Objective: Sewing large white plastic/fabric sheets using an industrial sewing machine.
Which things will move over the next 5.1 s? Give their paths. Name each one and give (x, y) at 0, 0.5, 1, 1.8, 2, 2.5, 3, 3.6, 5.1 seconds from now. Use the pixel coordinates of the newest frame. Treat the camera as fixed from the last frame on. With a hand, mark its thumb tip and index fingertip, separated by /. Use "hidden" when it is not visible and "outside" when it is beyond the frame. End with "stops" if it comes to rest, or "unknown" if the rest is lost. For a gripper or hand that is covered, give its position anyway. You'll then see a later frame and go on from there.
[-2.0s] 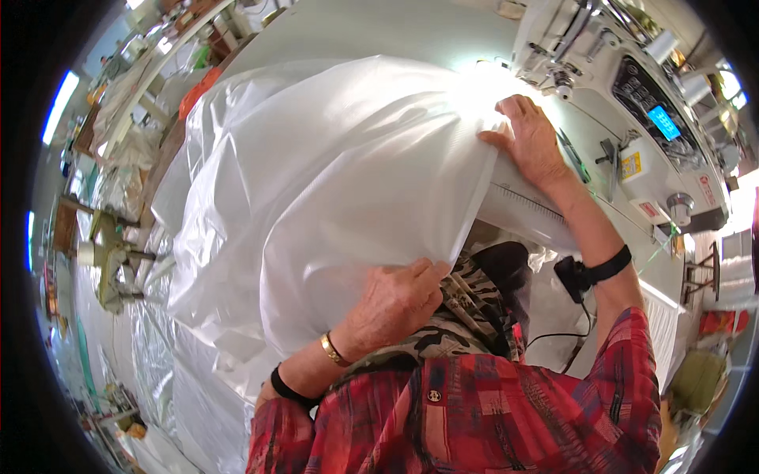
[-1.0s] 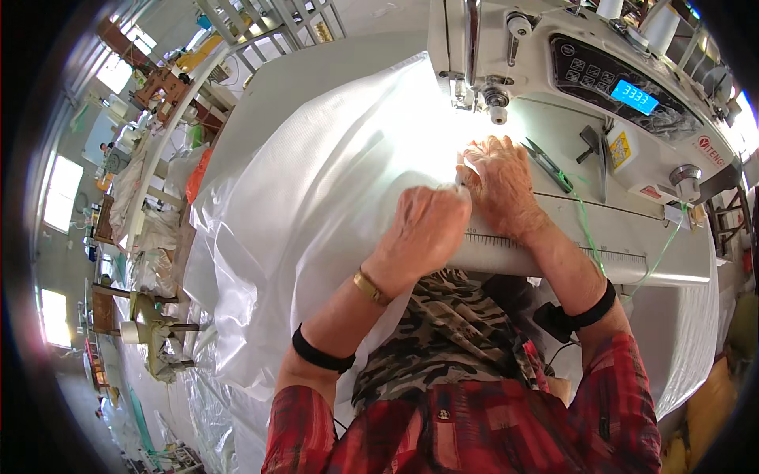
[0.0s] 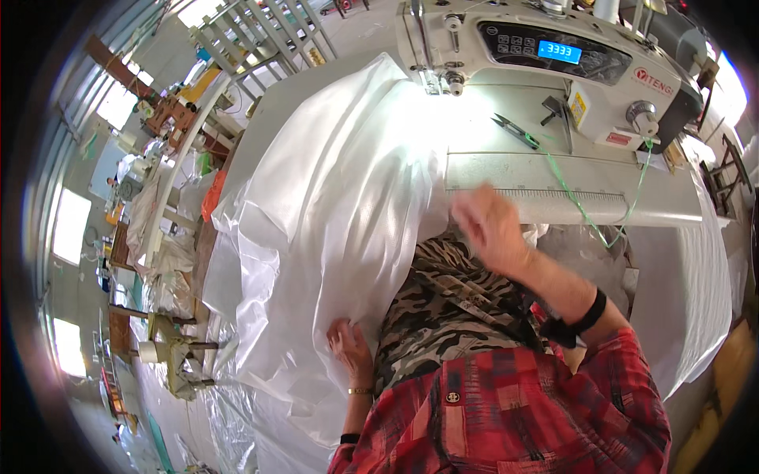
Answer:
large white plastic sheet: (332, 225) (339, 236) (358, 223) (349, 222) (349, 220) (344, 228) (343, 230) (358, 243) (360, 235)
left hand: (358, 327)/(343, 317) (253, 387)/(251, 365) (248, 286)/(251, 290) (384, 289)/(377, 284) (359, 303)/(353, 298) (348, 330)/(346, 330) (322, 306)/(317, 299) (363, 343)/(362, 322) (398, 259)/(399, 249)
right hand: (462, 218)/(461, 206) (385, 244)/(400, 230) (477, 304)/(471, 320) (435, 305)/(427, 290) (453, 329)/(445, 316) (523, 295)/(539, 289) (442, 290)/(445, 286) (383, 383)/(381, 385) (439, 248)/(437, 251)

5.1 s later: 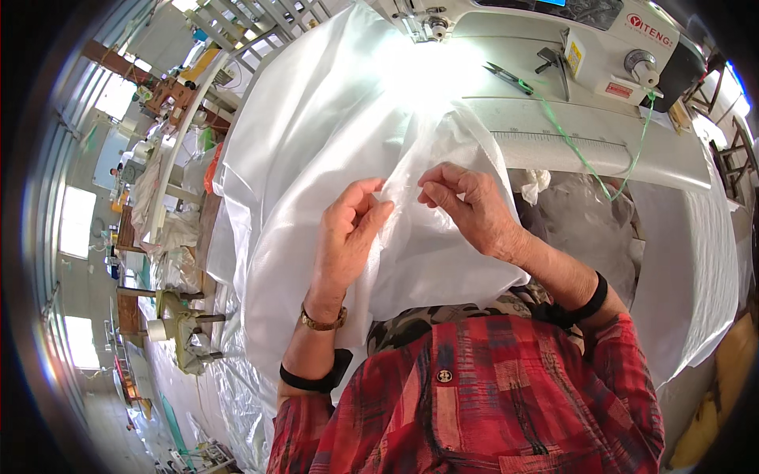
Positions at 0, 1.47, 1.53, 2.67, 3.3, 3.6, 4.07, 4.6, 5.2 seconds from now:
large white plastic sheet: (344, 178) (325, 184) (324, 183) (321, 191) (325, 193) (322, 165) (317, 159) (315, 196) (309, 200)
left hand: (382, 200)/(385, 192) (386, 203)/(396, 203) (389, 204)/(398, 204) (414, 207)/(418, 209) (422, 210)/(419, 218) (379, 197)/(371, 202) (385, 227)/(384, 227) (399, 224)/(398, 217) (399, 222)/(395, 210)
right hand: (426, 190)/(426, 195) (450, 97)/(443, 92) (448, 93)/(442, 89) (473, 220)/(491, 218) (418, 283)/(425, 269) (437, 205)/(450, 180) (345, 267)/(338, 261) (412, 197)/(409, 190) (412, 199)/(408, 192)

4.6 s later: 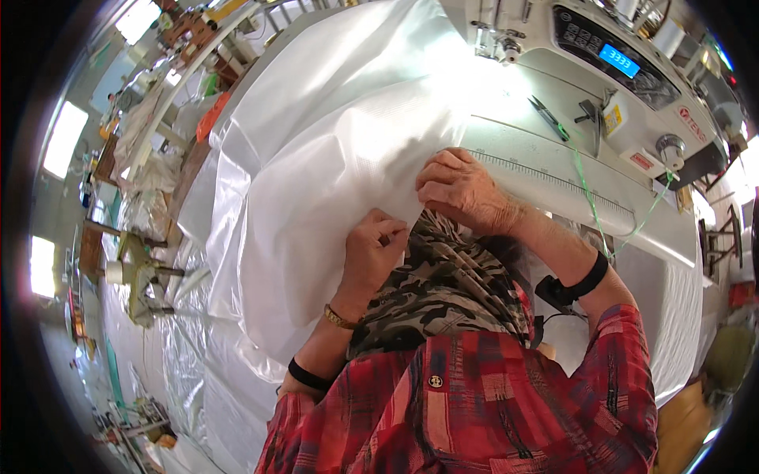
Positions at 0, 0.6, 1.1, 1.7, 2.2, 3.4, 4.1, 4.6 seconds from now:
large white plastic sheet: (326, 178) (320, 181) (325, 175) (343, 150) (354, 119) (353, 132) (350, 158) (366, 165)
left hand: (405, 230)/(406, 222) (410, 228)/(409, 216) (402, 218)/(404, 206) (435, 236)/(443, 227) (444, 191)/(437, 192) (444, 203)/(435, 166) (314, 303)/(324, 298) (402, 287)/(399, 266)
right hand: (429, 206)/(428, 199) (429, 209)/(427, 201) (442, 185)/(448, 170) (453, 126)/(475, 109) (462, 118)/(481, 110) (478, 108)/(481, 98) (508, 194)/(531, 162) (420, 248)/(413, 256)

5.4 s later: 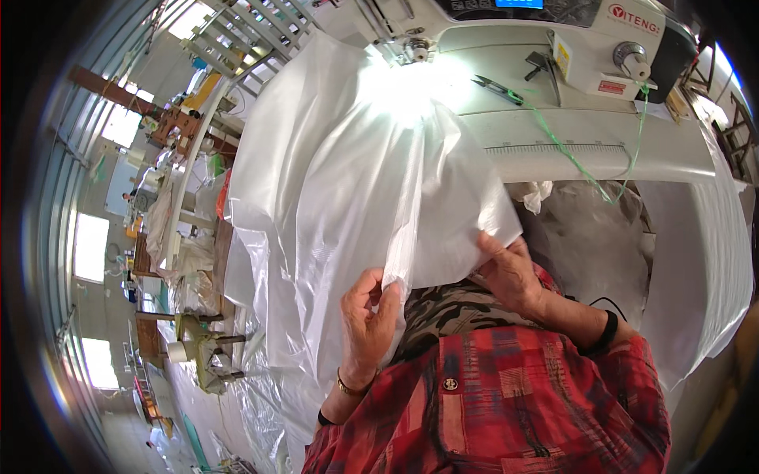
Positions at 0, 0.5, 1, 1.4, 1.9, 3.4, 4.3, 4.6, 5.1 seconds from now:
large white plastic sheet: (344, 207) (319, 233) (310, 250) (285, 227) (312, 221) (330, 264) (328, 269) stops
left hand: (394, 287)/(398, 289) (400, 291)/(401, 286) (382, 288)/(399, 269) (321, 247)/(311, 263) (407, 303)/(399, 303) (392, 293)/(402, 281) (405, 289)/(410, 294) (404, 290)/(411, 293) (398, 286)/(399, 297)
right hand: (482, 233)/(466, 223) (420, 290)/(411, 277) (421, 307)/(397, 294) (429, 195)/(428, 183) (394, 273)/(381, 258) (424, 283)/(408, 277) (427, 284)/(408, 275) (422, 286)/(404, 282) (425, 288)/(415, 288)

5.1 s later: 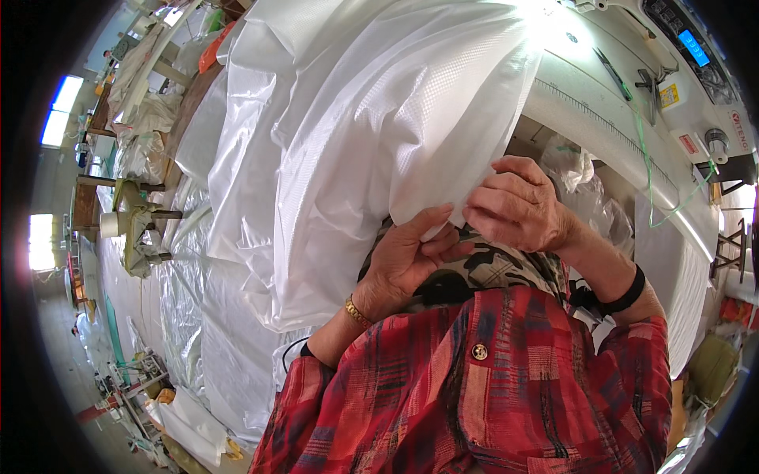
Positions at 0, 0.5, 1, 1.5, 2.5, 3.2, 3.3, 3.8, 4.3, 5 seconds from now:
large white plastic sheet: (356, 148) (359, 147) (359, 147) (367, 128) (386, 66) (381, 44) (383, 41) (389, 49) (399, 44) (391, 36)
left hand: (443, 204)/(439, 218) (448, 210)/(450, 202) (458, 210)/(450, 188) (457, 236)/(466, 233) (454, 232)/(470, 219) (445, 187)/(449, 189) (440, 184)/(444, 186) (459, 204)/(464, 207) (470, 204)/(476, 203) (510, 119)/(520, 123)
right hand: (482, 220)/(478, 216) (481, 223)/(482, 222) (477, 219)/(478, 213) (482, 225)/(469, 213) (501, 162)/(502, 156) (502, 125)/(519, 111) (505, 115)/(524, 100) (522, 67)/(533, 49) (524, 59)/(545, 48) (525, 61)/(543, 53)

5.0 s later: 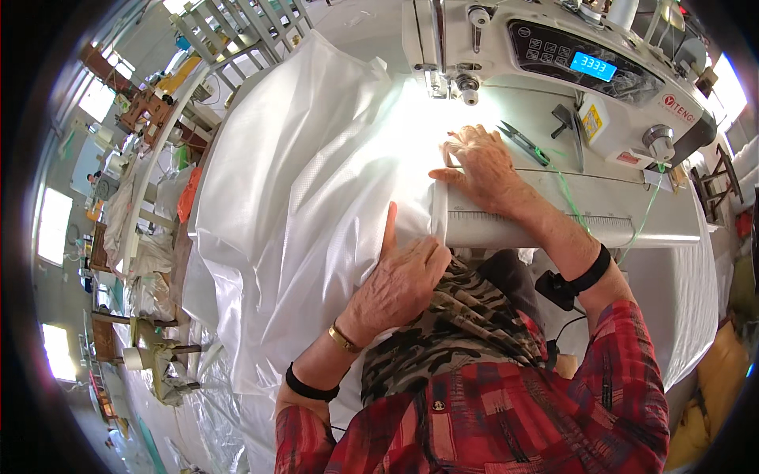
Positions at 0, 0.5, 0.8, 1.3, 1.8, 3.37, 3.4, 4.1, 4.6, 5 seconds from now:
large white plastic sheet: (308, 219) (300, 224) (299, 228) (301, 210) (285, 201) (298, 194) (300, 196) (300, 198) (305, 189) (307, 185)
left hand: (426, 262)/(435, 262) (433, 228)/(438, 229) (431, 227)/(438, 221) (439, 225)/(446, 221) (436, 214)/(431, 215) (431, 194)/(435, 185) (430, 198)/(433, 189) (430, 207)/(427, 208) (426, 216)/(430, 218) (431, 224)/(433, 226)
right hand: (433, 179)/(452, 153) (433, 176)/(450, 155) (452, 287)/(452, 272) (396, 271)/(400, 265) (385, 273)/(387, 267) (450, 161)/(440, 151) (450, 162)/(439, 152) (451, 166)/(436, 162) (453, 167)/(436, 165) (451, 171)/(442, 172)

